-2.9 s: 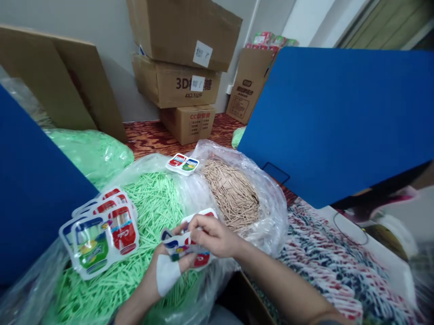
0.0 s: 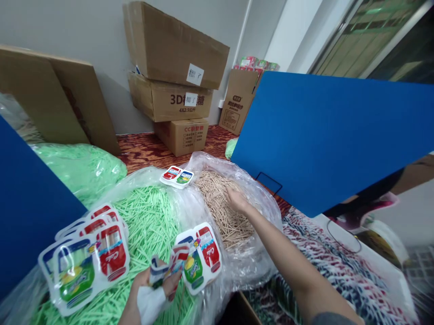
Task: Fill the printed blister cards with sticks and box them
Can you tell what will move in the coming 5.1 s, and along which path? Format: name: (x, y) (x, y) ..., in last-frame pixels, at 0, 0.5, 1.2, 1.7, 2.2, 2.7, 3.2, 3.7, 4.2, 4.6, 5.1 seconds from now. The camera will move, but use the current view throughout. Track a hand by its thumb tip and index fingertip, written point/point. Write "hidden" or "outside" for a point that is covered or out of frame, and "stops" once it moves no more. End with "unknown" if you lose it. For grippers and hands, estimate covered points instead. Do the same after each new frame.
printed soda-can pouch: (170, 265) (168, 266) (170, 262) (172, 260) (164, 263) (159, 263) (159, 262) (155, 262) (144, 269) (153, 272) (134, 277)
bunch of brown sticks: hidden hidden (241, 205) (207, 214) (182, 220) (180, 230) (180, 231) (167, 235) (150, 259) hidden hidden
left hand: (182, 271)/(174, 275) (182, 273)/(170, 283) unknown
right hand: (226, 194)/(226, 192) (224, 194)/(223, 194) (233, 203)/(235, 205) (208, 197)/(205, 199) (176, 220)/(171, 221) (173, 234)/(164, 240) (180, 231)/(172, 235) (165, 237)/(158, 240) (158, 244)/(142, 238) (158, 245)/(147, 232) (129, 276)/(145, 267)

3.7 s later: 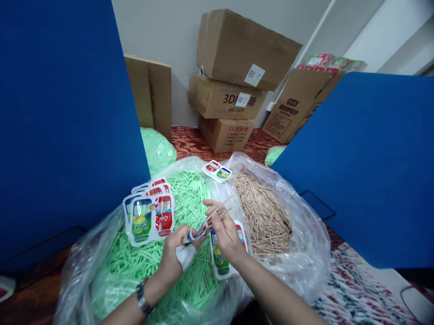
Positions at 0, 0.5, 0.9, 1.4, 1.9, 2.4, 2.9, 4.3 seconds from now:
printed soda-can pouch: (197, 233) (193, 234) (197, 239) (183, 237) (179, 231) (176, 231) (189, 235) (194, 238)
bunch of brown sticks: (217, 214) (204, 226) hidden hidden hidden hidden hidden hidden
left hand: (201, 237)/(193, 244) (200, 237)/(195, 239) (188, 234)/(186, 236) (190, 240)/(190, 247) unknown
right hand: (216, 215)/(208, 215) (211, 218)/(198, 208) (205, 220)/(198, 206) (184, 233)/(192, 233) (179, 234)/(188, 227) (172, 233)/(185, 228) (183, 202)/(179, 188) (196, 193)/(195, 195)

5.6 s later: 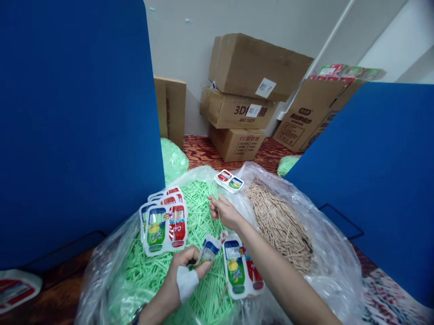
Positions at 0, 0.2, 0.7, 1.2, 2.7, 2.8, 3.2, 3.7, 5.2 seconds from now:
printed soda-can pouch: (210, 248) (217, 258) (210, 250) (211, 251) (215, 261) (215, 261) (214, 243) hidden (202, 242)
bunch of green sticks: hidden hidden hidden hidden (209, 216) (210, 215) (227, 196) (235, 207) (194, 242)
left hand: (207, 263)/(193, 270) (211, 272)/(196, 278) (203, 263)/(190, 270) (203, 263)/(188, 270) (207, 272)/(195, 281) (207, 272)/(194, 281) (209, 256)/(200, 266) unknown
right hand: (212, 198)/(211, 201) (209, 205)/(211, 208) (207, 215)/(203, 214) (205, 213)/(205, 214) (214, 217)/(210, 218) (214, 217)/(211, 217) (223, 192)/(221, 195) (233, 207)/(227, 208) (218, 236)/(215, 234)

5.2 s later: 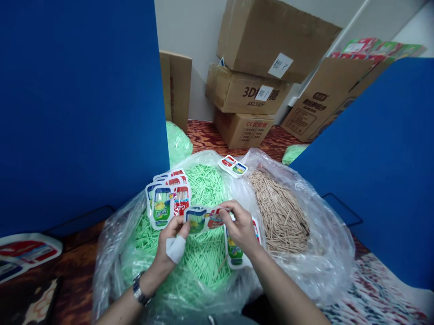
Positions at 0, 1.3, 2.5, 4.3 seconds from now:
printed soda-can pouch: (205, 219) (243, 224) (261, 236) (261, 236)
printed soda-can pouch: hidden (180, 208) (223, 230) (231, 231)
left hand: (189, 224)/(189, 226) (199, 223)/(194, 204) (229, 234)/(224, 234) (244, 243)/(235, 244)
right hand: (220, 214)/(217, 213) (252, 212)/(252, 211) (260, 202)/(249, 199) (229, 199)/(227, 188)

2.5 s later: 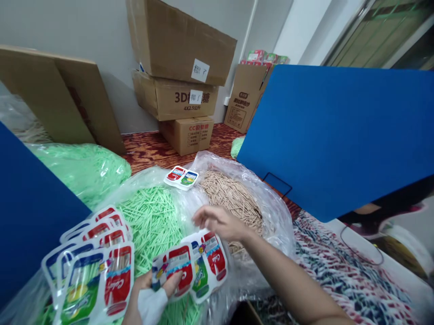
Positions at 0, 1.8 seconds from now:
left hand: (180, 273)/(178, 273) (196, 278)/(190, 282)
right hand: (199, 224)/(193, 220) (181, 221)/(178, 208)

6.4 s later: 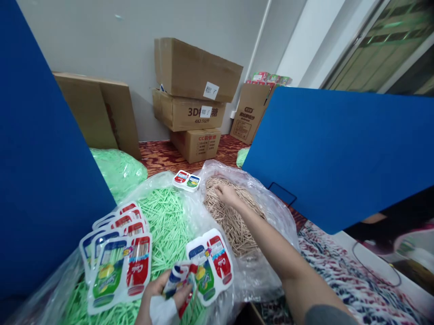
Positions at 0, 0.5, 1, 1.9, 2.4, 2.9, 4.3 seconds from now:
printed soda-can pouch: (180, 278) (184, 272) (186, 265) (189, 255) (188, 258) (188, 257) (193, 241)
bunch of brown sticks: hidden hidden hidden (220, 200) (218, 200) hidden (210, 208)
left hand: (192, 283)/(187, 276) (198, 276)/(193, 272) (198, 268)/(195, 263) (197, 256)/(197, 250) (198, 262)/(196, 258) (198, 259)/(197, 254) (191, 247)/(192, 250)
right hand: (214, 191)/(214, 195) (213, 198)/(214, 195) (209, 200)/(210, 196) (220, 195)/(219, 201) (217, 205)/(216, 204) unknown

